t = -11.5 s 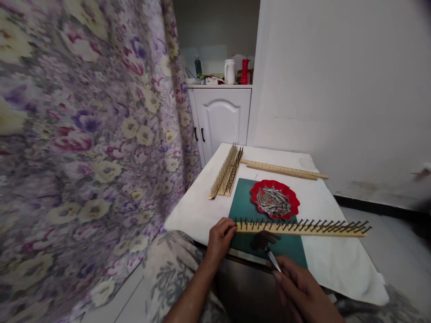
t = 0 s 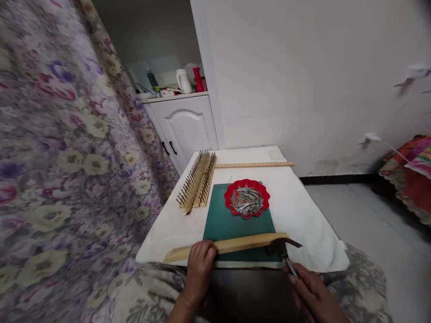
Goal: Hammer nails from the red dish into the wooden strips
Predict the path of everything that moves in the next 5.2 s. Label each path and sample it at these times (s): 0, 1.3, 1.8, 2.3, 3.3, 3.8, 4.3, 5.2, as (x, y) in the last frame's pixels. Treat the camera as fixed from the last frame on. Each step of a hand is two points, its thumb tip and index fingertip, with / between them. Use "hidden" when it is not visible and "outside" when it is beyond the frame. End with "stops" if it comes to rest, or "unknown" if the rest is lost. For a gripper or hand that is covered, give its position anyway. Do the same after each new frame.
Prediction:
claw hammer: (288, 262) (285, 256) (295, 204) (296, 210) (299, 211) (300, 210) (298, 215) (285, 223)
wooden strip with drilled holes: (227, 246) (220, 235) (220, 235) (220, 235) (220, 235) (220, 235) (220, 235) (215, 236)
steel nail: hidden hidden hidden hidden hidden hidden (250, 210) (265, 221)
left hand: (213, 251)/(218, 252) (215, 240)/(218, 228) (257, 206)/(260, 193) (243, 195)/(247, 189) (250, 204)/(251, 207) (250, 200)/(251, 202) (247, 213)/(249, 214) (261, 223)/(265, 227)
right hand: (289, 274)/(279, 269) (288, 269)/(281, 272) (296, 207)/(290, 209) (296, 214)/(290, 215) (300, 215)/(294, 217) (300, 214)/(295, 217) (295, 216)/(291, 219) (282, 226)/(280, 230)

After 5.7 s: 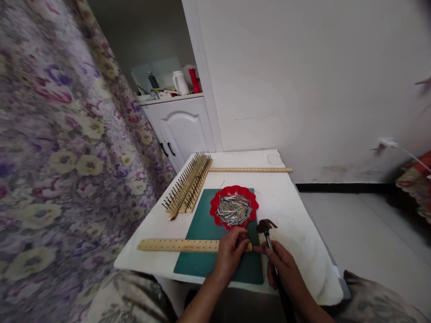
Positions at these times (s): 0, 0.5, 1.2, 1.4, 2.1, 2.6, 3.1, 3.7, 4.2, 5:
claw hammer: (269, 243) (267, 243) (260, 247) (265, 240) (275, 224) (275, 226) (274, 229) (271, 237) (271, 235) (265, 252)
steel nail: hidden hidden hidden hidden hidden hidden (258, 237) (260, 244) (246, 243) (247, 243)
left hand: (248, 240)/(249, 236) (248, 243)/(246, 248) (247, 244)/(244, 250) (248, 243)/(248, 246) (245, 214)/(245, 214) (240, 211)/(240, 214) (250, 236)/(250, 236) (258, 244)/(256, 243) (246, 247)/(247, 250) (245, 248)/(248, 249)
right hand: (265, 246)/(263, 250) (268, 250)/(266, 258) (260, 252)/(266, 267) (264, 247)/(267, 259) (273, 227)/(276, 238) (272, 229)/(276, 239) (268, 235)/(268, 236) (264, 244)/(265, 245) (266, 241)/(266, 242) (268, 259)/(262, 261)

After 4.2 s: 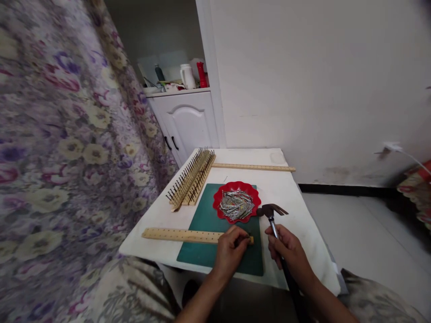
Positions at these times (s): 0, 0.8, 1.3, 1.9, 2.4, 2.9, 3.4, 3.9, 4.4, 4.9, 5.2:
claw hammer: (274, 229) (268, 243) (260, 250) (266, 241) (278, 221) (275, 220) (275, 222) (276, 226) (277, 227) (277, 227) (266, 234)
left hand: (248, 239)/(249, 242) (247, 241)/(250, 241) (247, 242)/(248, 244) (247, 241)/(250, 243) (241, 205)/(246, 206) (245, 196)/(246, 201) (236, 201)/(239, 201) (239, 234)/(238, 236) (243, 231)/(242, 230) (242, 232)/(244, 234) (243, 234)/(245, 236)
right hand: (269, 234)/(268, 235) (271, 250)/(264, 253) (263, 255)/(258, 257) (268, 245)/(263, 249) (280, 224)/(274, 227) (277, 225)/(272, 227) (276, 227)/(271, 228) (275, 231)/(272, 232) (275, 233)/(272, 233) (276, 233)/(272, 233) (269, 239)/(262, 242)

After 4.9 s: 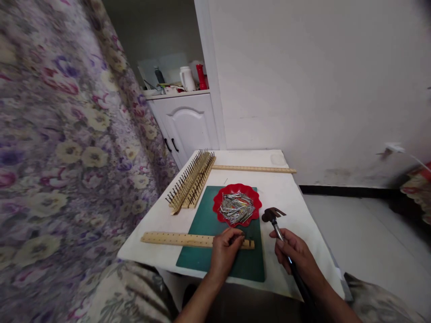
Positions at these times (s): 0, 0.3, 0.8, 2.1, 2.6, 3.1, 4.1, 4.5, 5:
claw hammer: (278, 231) (267, 239) (257, 248) (279, 228) (278, 228) (277, 229) (273, 241) (275, 241) (272, 245)
left hand: (243, 237)/(244, 239) (243, 238)/(245, 240) (242, 239)/(245, 243) (248, 200)/(253, 204) (246, 198)/(245, 202) (239, 204)/(242, 203) (253, 261)/(262, 263) (264, 263)/(261, 261) (261, 268)/(259, 266)
right hand: (277, 238)/(273, 238) (270, 245)/(263, 247) (258, 254)/(254, 259) (280, 231)/(274, 236) (279, 231)/(274, 235) (278, 233)/(273, 237) (265, 249)/(265, 246) (269, 251)/(267, 246) (265, 257)/(265, 252)

